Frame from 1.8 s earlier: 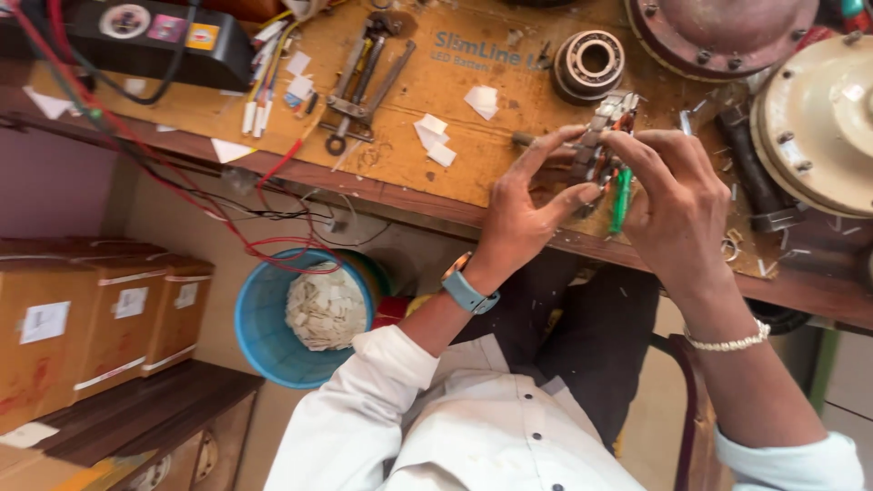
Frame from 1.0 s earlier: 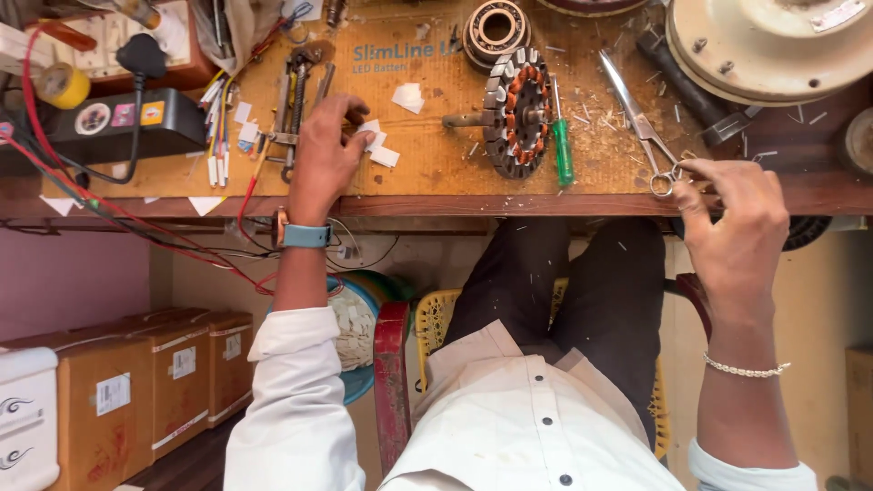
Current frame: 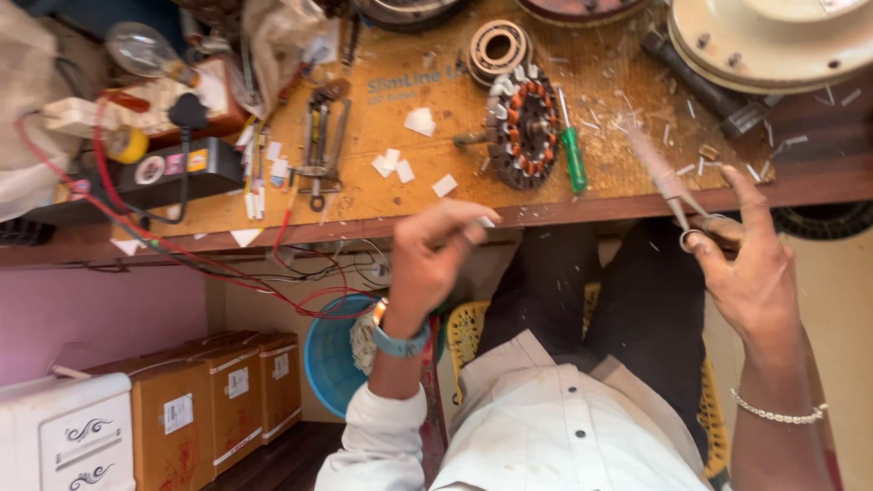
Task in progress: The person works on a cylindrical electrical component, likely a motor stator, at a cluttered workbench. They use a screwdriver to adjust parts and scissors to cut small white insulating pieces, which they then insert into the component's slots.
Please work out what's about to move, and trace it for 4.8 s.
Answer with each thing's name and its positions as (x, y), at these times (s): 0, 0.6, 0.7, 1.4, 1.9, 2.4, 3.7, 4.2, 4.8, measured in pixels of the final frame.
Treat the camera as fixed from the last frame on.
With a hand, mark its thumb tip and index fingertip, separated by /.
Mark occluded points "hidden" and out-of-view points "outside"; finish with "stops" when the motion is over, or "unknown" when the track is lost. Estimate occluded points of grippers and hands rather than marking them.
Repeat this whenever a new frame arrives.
steel scissors: (667, 184) (610, 309) (608, 309) (605, 309) (599, 303) (599, 302) (601, 309) (732, 215) (657, 109)
small white insulating paper piece: (487, 221) (586, 284) (588, 291) (600, 272) (598, 267) (595, 269) (596, 272) (574, 265) (552, 287)
left hand: (475, 225)/(485, 210) (574, 285)/(581, 272) (578, 285)/(585, 270) (594, 266)/(595, 261) (593, 260)/(595, 257) (591, 261)/(592, 263) (592, 263)/(593, 270) (565, 265)/(565, 264) (548, 289)/(545, 287)
right hand: (688, 242)/(722, 178) (586, 380)/(577, 312) (586, 385)/(571, 317) (591, 397)/(568, 324) (585, 385)/(571, 330) (586, 379)/(572, 339) (576, 376)/(573, 345) (699, 266)/(747, 206) (653, 191)/(655, 166)

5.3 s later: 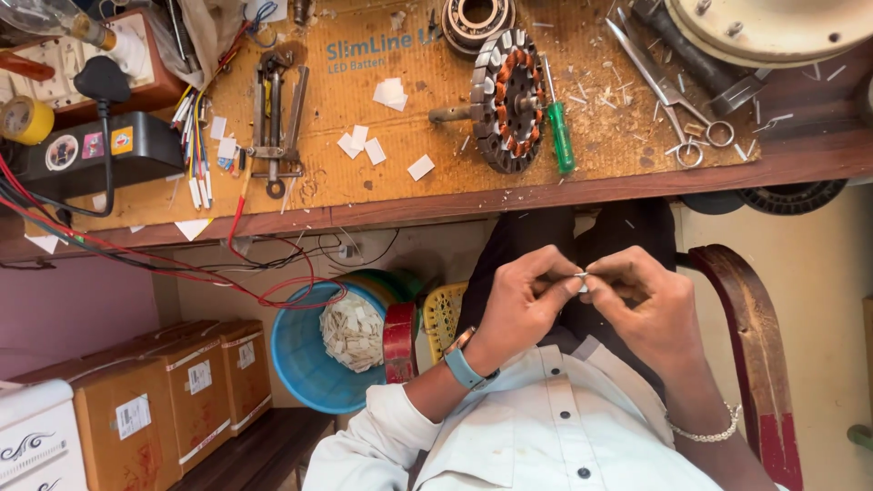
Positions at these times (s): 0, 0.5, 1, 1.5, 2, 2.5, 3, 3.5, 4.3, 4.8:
copper-wound motor stator with shaft: (509, 102) (509, 102) (509, 102) (509, 102) (500, 100) (495, 94) (510, 93) (525, 89) stops
small white insulating paper piece: (582, 282) (591, 279) (591, 288) (593, 265) (500, 110) (497, 111) (494, 112) (515, 100) (509, 98) (496, 78)
left hand: (579, 277)/(577, 276) (598, 305)/(594, 288) (589, 297)/(574, 292) (558, 268)/(559, 266) (511, 144)/(471, 98) (503, 145)/(460, 84) (511, 146)/(471, 84) (517, 150)/(474, 80) (521, 148)/(482, 97) (519, 138)/(479, 83)
right hand: (593, 281)/(595, 267) (603, 278)/(599, 272) (592, 298)/(608, 281) (591, 270)/(609, 267) (503, 106)/(502, 106) (493, 108)/(500, 110) (502, 113)/(500, 98) (523, 100)/(530, 91) (542, 99)/(512, 89) (549, 110)/(497, 76)

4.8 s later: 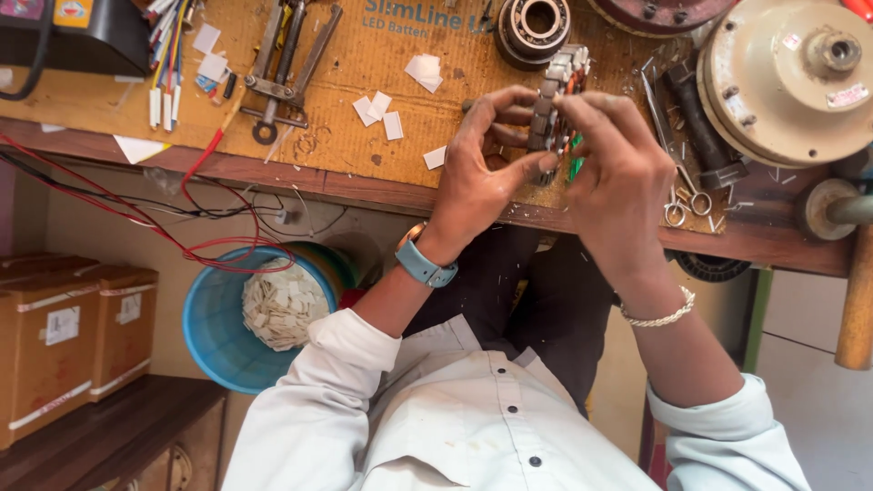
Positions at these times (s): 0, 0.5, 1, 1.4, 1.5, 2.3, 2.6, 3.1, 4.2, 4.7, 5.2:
copper-wound motor stator with shaft: (557, 112) (573, 102) stops
steel scissors: (674, 166) (674, 166) (714, 164) (722, 202) (722, 217) (568, 327) (566, 328) (565, 329) (558, 324) (617, 301) (688, 164)
small white insulating paper piece: (435, 158) (435, 158) (454, 162) (503, 251) (511, 257) (571, 289) (564, 288) (564, 291) (563, 300) (559, 288) (548, 292)
left hand: (553, 164)/(529, 97) (434, 146)/(427, 117) (449, 171)/(440, 155) (499, 251)/(499, 240) (507, 256)/(509, 249) (569, 283)/(571, 278) (562, 282)/(564, 278) (563, 283)/(564, 281) (566, 292)/(563, 293) (564, 288)/(560, 284) (543, 292)/(541, 291)
right hand: (596, 146)/(563, 99) (645, 183)/(615, 146) (705, 223)/(714, 210) (692, 265)/(731, 228) (685, 278)/(732, 235) (544, 406)/(524, 352) (547, 406)/(527, 350) (546, 407)/(528, 350) (532, 399)/(528, 353) (585, 341)/(613, 296) (727, 182)/(744, 159)

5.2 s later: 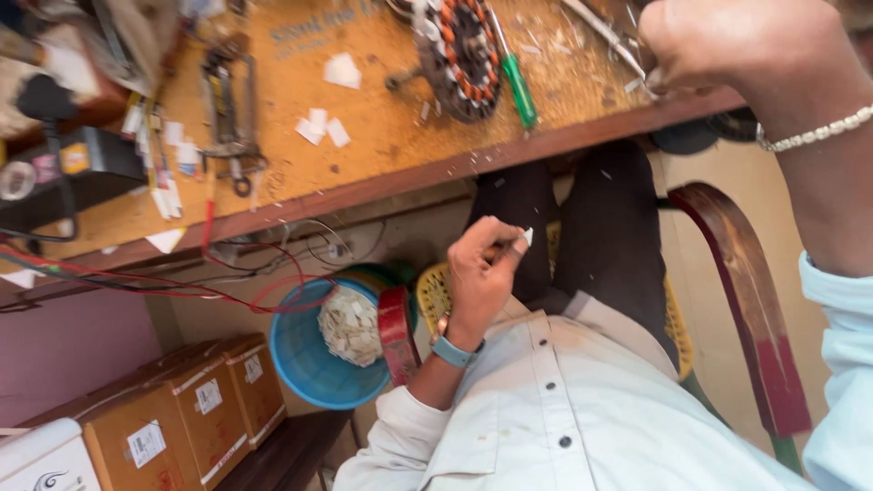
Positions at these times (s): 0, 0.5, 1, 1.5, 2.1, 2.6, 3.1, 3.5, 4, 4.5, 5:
copper-wound motor stator with shaft: (457, 57) (457, 57) (457, 57) (457, 57) (457, 57) (434, 50) (437, 79) (436, 78) (446, 76) stops
steel scissors: (621, 48) (541, 81) stops
small white insulating paper piece: (527, 237) (534, 230) (553, 237) (551, 267) (536, 277) (473, 100) (430, 92) (423, 74) (433, 72) (426, 82) (431, 84)
left hand: (523, 239)/(520, 239) (529, 236)/(523, 239) (554, 260)/(552, 235) (547, 280)/(538, 281) (531, 284)/(519, 288) (450, 111)/(393, 84) (434, 124)/(397, 91) (438, 114)/(390, 60) (447, 118)/(401, 67) (443, 127)/(404, 63) (442, 126)/(396, 74)
right hand: (670, 46)/(678, 14) (540, 243)/(533, 222) (556, 235)/(562, 236) (562, 267)/(554, 253) (537, 285)/(548, 271) (488, 109)/(490, 100) (438, 101)/(439, 93) (433, 76)/(436, 72) (437, 67)/(442, 72) (434, 83)/(441, 85) (443, 89)/(441, 69)

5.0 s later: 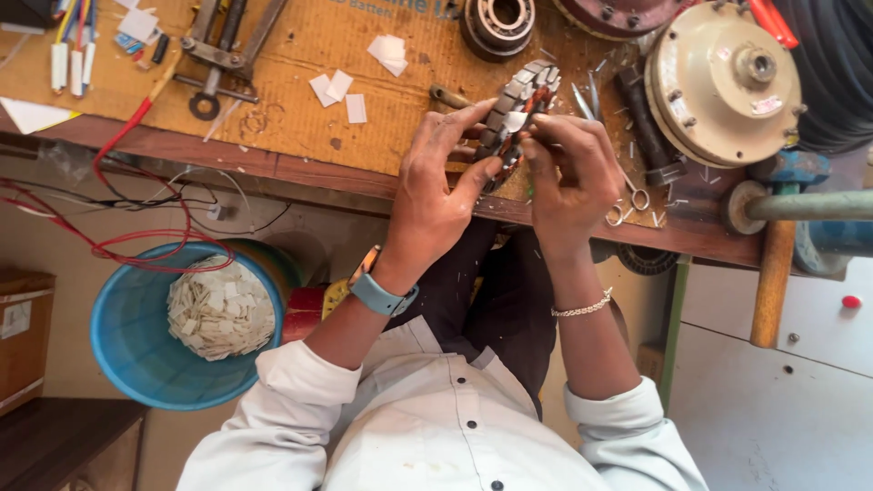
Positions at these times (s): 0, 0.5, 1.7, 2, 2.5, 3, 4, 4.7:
steel scissors: (621, 177) (621, 177) (621, 177) (621, 177) (621, 177) (621, 177) (624, 204) (596, 296)
small white insulating paper piece: (356, 108) (356, 108) (356, 108) (356, 108) (356, 108) (356, 108) (390, 278) (492, 294)
left hand: (499, 161)/(491, 96) (500, 165)/(494, 91) (509, 166)/(491, 91) (506, 164)/(490, 99) (502, 167)/(492, 114) (379, 136)/(344, 92) (393, 275)/(394, 261) (481, 301)/(491, 294)
right hand: (519, 131)/(534, 115) (520, 128)/(532, 118) (510, 120)/(523, 97) (529, 138)/(523, 115) (547, 143)/(520, 114) (574, 154)/(560, 124) (619, 254)/(653, 202) (520, 327)/(524, 294)

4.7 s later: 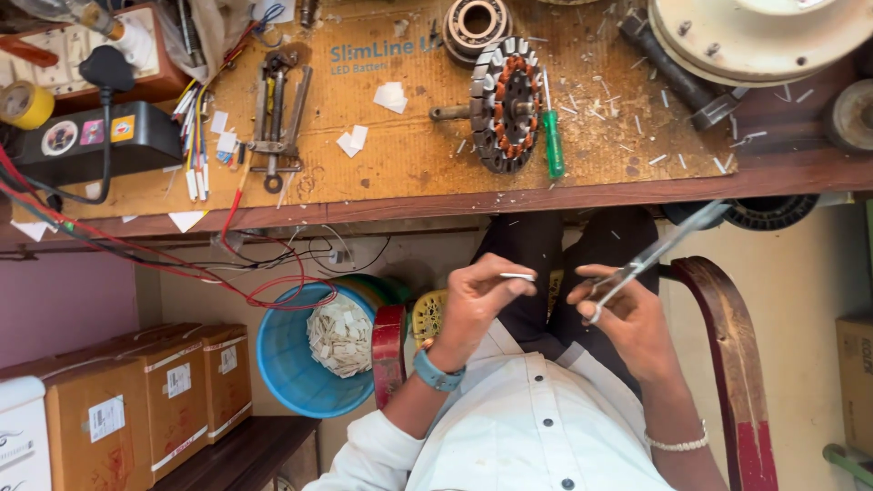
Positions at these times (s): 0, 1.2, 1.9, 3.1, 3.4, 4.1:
steel scissors: (644, 259) (675, 288) (690, 280) (574, 282) stops
small white insulating paper piece: (517, 276) (575, 295) (588, 296) (582, 238) (589, 236) (589, 238)
left hand: (521, 286)/(529, 277) (564, 287)/(566, 270) (551, 282)/(554, 271) (560, 244)/(561, 235) (567, 241)/(567, 235) (567, 241)/(566, 238)
right hand: (577, 307)/(579, 273) (560, 281)/(573, 263) (578, 296)/(580, 269) (555, 365)/(535, 320) (557, 372)/(542, 325) (556, 368)/(543, 329)

